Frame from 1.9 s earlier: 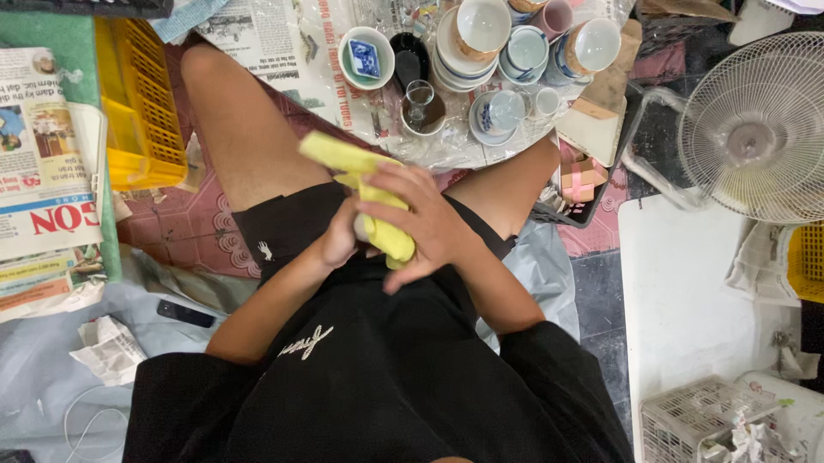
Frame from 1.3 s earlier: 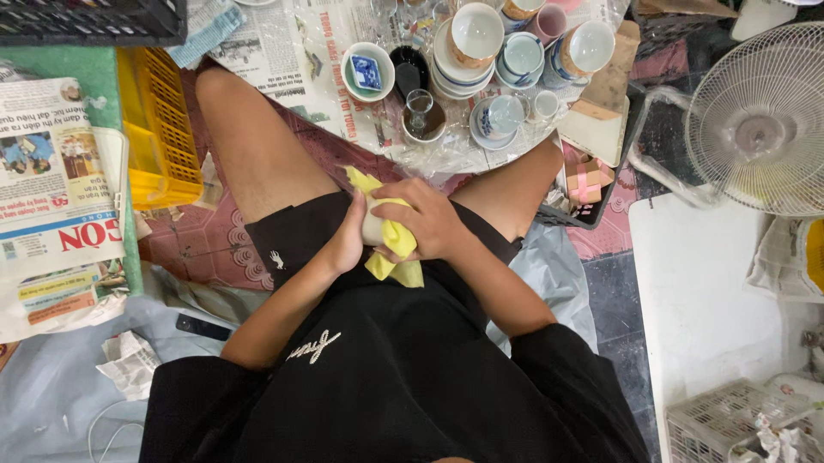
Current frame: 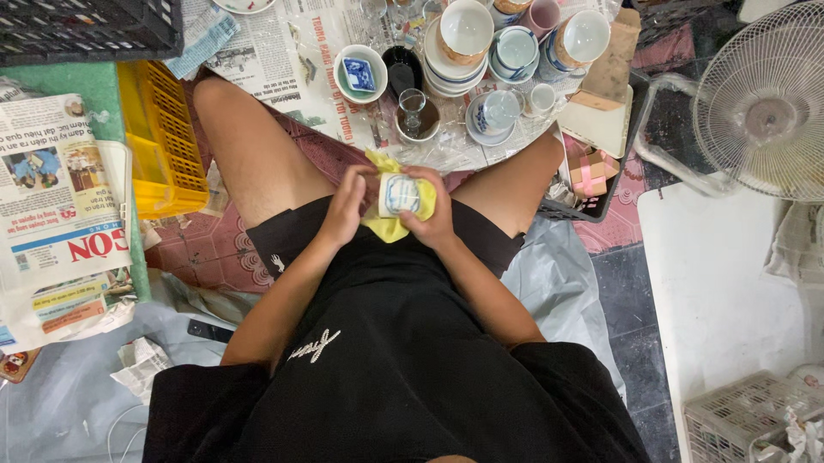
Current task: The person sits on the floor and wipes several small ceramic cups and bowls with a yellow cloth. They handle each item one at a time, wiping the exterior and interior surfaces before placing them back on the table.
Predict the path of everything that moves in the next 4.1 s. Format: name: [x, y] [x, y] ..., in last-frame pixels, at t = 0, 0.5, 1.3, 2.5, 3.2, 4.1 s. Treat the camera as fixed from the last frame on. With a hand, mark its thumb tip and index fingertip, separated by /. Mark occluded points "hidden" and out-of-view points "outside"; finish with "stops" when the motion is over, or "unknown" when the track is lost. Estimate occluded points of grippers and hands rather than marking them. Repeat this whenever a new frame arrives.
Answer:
left hand: [361, 178]/[375, 174] [383, 193]/[377, 173] [394, 214]/[386, 173] [391, 212]/[383, 183] [390, 215]/[377, 169] [387, 203]/[383, 175]
right hand: [399, 210]/[410, 174] [393, 197]/[401, 176] [409, 182]/[403, 172] [386, 219]/[400, 183] [389, 213]/[405, 163] [398, 201]/[405, 177]

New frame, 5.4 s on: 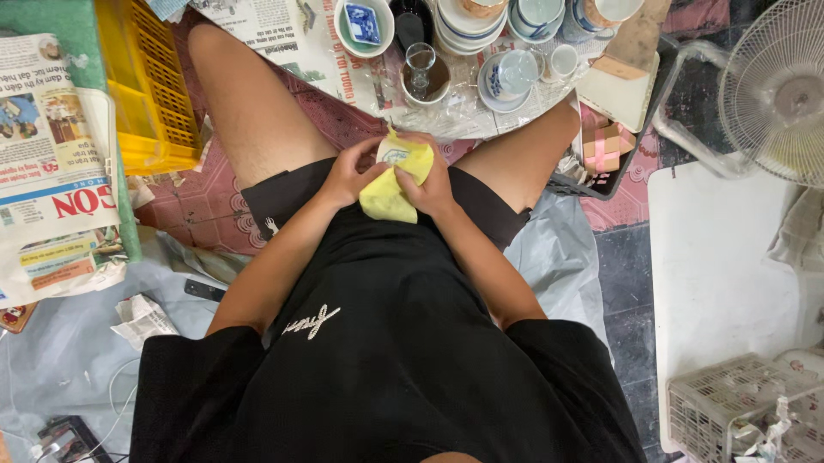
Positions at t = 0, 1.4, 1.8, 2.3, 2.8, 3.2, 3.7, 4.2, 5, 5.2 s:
yellow cloth: [393, 184] [402, 179] [401, 176] [400, 172] [395, 170] [402, 166] [399, 171] [397, 175] [400, 172] [404, 167]
white ceramic cup with blue motif: [395, 157] [391, 158] [400, 155] [401, 146] [390, 147] [396, 150] [400, 144] [387, 152] [401, 144] [403, 138]
left hand: [388, 166]/[388, 140] [378, 156]/[387, 144] [394, 176]/[394, 134] [386, 166]/[386, 132] [382, 158]/[388, 150] [394, 172]/[388, 132] [389, 170]/[383, 120] [378, 154]/[387, 152] [391, 171]/[385, 118] [374, 143]/[388, 137]
right hand: [399, 169]/[404, 140] [390, 183]/[409, 138] [406, 165]/[409, 136] [405, 165]/[414, 133] [388, 171]/[403, 130] [410, 155]/[408, 136] [410, 152]/[410, 133] [389, 177]/[404, 132] [412, 149]/[411, 131] [405, 158]/[418, 125]

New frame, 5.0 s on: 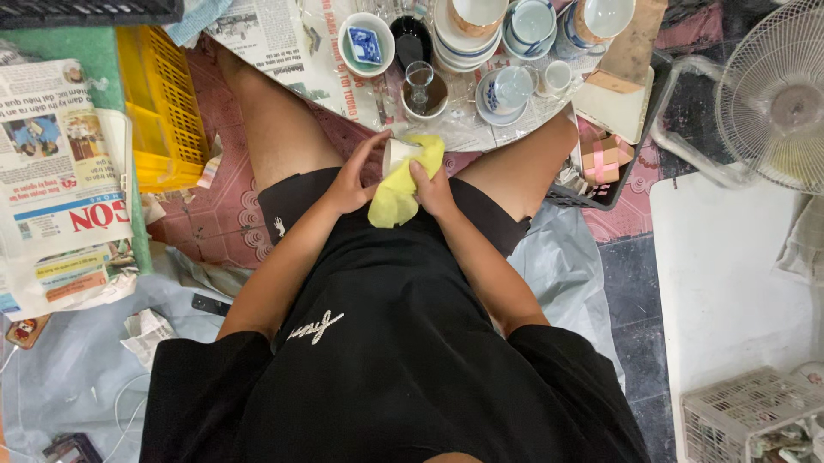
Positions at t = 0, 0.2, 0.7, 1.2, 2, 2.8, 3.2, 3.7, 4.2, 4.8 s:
white ceramic cup with blue motif: [402, 158] [404, 153] [397, 157] [398, 161] [392, 159] [397, 161] [400, 159] [379, 167] [392, 160] [391, 172]
left hand: [393, 184]/[386, 134] [376, 158]/[389, 153] [387, 173]/[387, 143] [392, 187]/[392, 139] [385, 167]/[386, 151] [394, 190]/[388, 148] [394, 186]/[390, 143] [367, 149]/[388, 159] [384, 170]/[387, 150] [398, 193]/[390, 145]
right hand: [413, 163]/[412, 146] [406, 172]/[418, 140] [393, 179]/[409, 145] [409, 165]/[405, 154] [394, 178]/[406, 142] [413, 162]/[407, 153] [413, 165]/[409, 150] [378, 191]/[401, 144] [392, 176]/[404, 144] [420, 165]/[407, 150]

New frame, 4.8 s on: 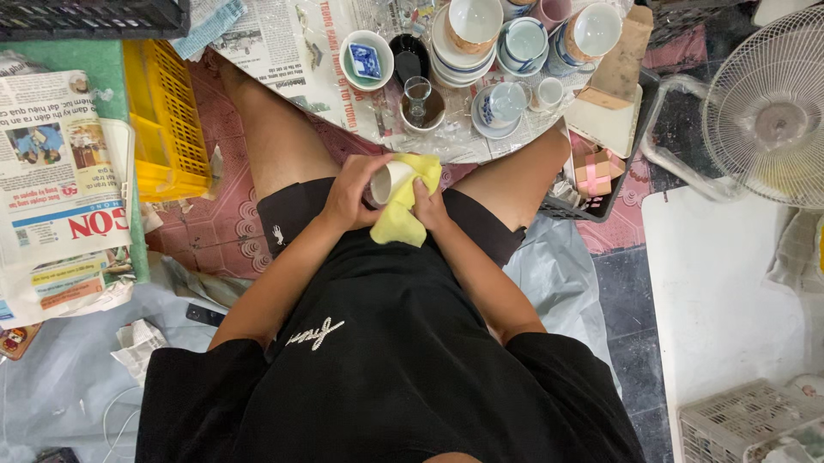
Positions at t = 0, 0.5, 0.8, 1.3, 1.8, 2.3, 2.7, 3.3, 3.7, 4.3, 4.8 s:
yellow cloth: [406, 201] [398, 203] [436, 178] [370, 212] [394, 168] [370, 169] [397, 187] [407, 182] [419, 203] [412, 210] [357, 232]
white ceramic cup with blue motif: [389, 183] [359, 179] [349, 187] [355, 198] [356, 193] [357, 193] [374, 204] [365, 189] [360, 194] [355, 196] [364, 187]
left hand: [396, 203]/[388, 156] [366, 204]/[365, 159] [329, 202]/[369, 178] [341, 190]/[375, 178] [336, 186]/[370, 173] [347, 184]/[371, 172] [372, 200]/[385, 185] [345, 182]/[376, 171] [327, 172]/[374, 171] [322, 179]/[382, 186] [342, 182]/[376, 186]
right hand: [417, 177]/[404, 162] [410, 185]/[404, 175] [444, 174]/[465, 161] [378, 223]/[369, 195] [412, 178]/[413, 164] [380, 206]/[366, 188] [402, 218]/[380, 211] [422, 197]/[425, 189] [451, 179]/[462, 187] [433, 184]/[451, 145] [411, 191]/[427, 183]

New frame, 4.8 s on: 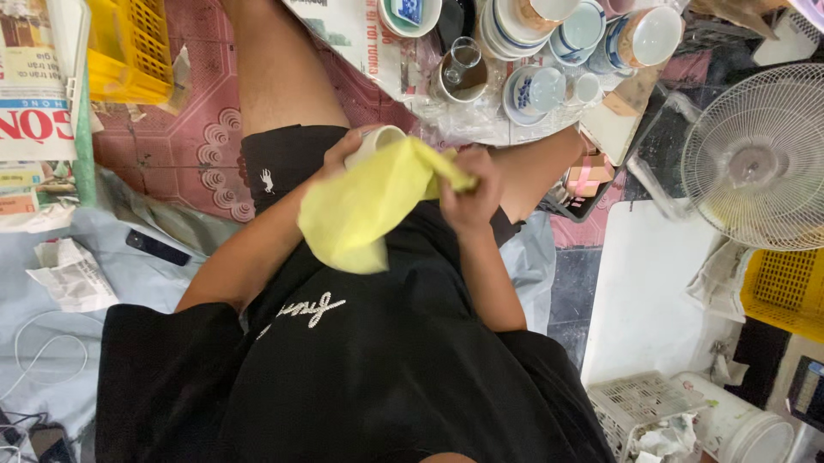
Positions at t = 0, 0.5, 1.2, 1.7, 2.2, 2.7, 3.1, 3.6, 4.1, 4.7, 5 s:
yellow cloth: [371, 201] [355, 145] [414, 142] [408, 134] [402, 147] [401, 162] [395, 172] [382, 183] [416, 182] [383, 130] [374, 177]
white ceramic cup with blue motif: [376, 145] [380, 155] [387, 169] [375, 144] [369, 158] [376, 147] [381, 137] [382, 143] [386, 169] [371, 169] [380, 153]
left hand: [353, 136]/[389, 147] [373, 150]/[386, 133] [388, 169]/[403, 149] [374, 133]/[389, 118] [375, 139]/[394, 128] [373, 132]/[403, 118] [387, 138]/[404, 126] [377, 125]/[406, 144] [385, 150]/[406, 151] [364, 135]/[393, 132] [397, 163]/[403, 152]
right hand: [438, 166]/[463, 163] [400, 172]/[396, 166] [417, 191]/[398, 175] [431, 189]/[420, 164] [411, 199]/[424, 190] [444, 174]/[431, 139] [420, 191]/[417, 171] [401, 199]/[391, 184] [428, 203]/[399, 185] [480, 156]/[392, 164] [412, 166]/[389, 169]

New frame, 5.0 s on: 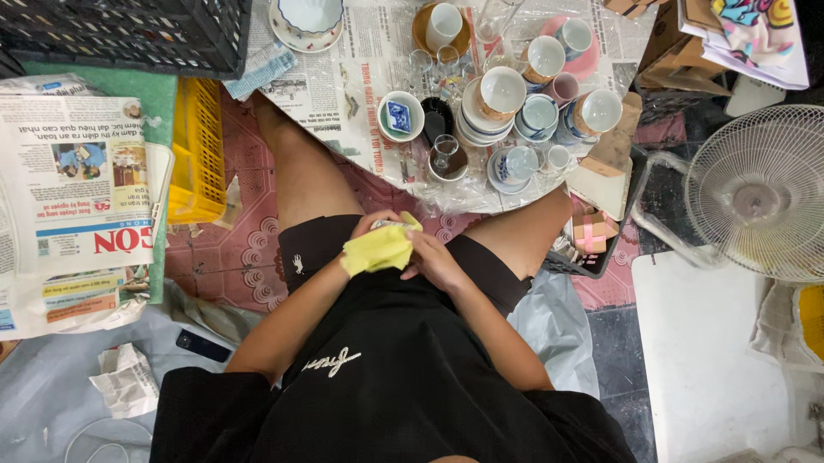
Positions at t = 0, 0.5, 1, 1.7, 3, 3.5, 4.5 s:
yellow cloth: [381, 247] [382, 233] [382, 246] [415, 239] [361, 216] [357, 231] [363, 213]
white ceramic cup with blue motif: [384, 228] [364, 235] [383, 231] [420, 220] [364, 131] [319, 23] [314, 25]
left hand: [398, 233]/[404, 225] [353, 211]/[382, 211] [370, 217]/[389, 216] [414, 253]/[410, 216] [387, 156]/[355, 106] [339, 46]/outside [384, 114]/[381, 109]
right hand: [411, 233]/[393, 240] [390, 257]/[390, 245] [391, 252]/[389, 239] [428, 231]/[414, 234] [421, 235]/[406, 212] [408, 224]/[390, 222] [419, 222]/[401, 221]

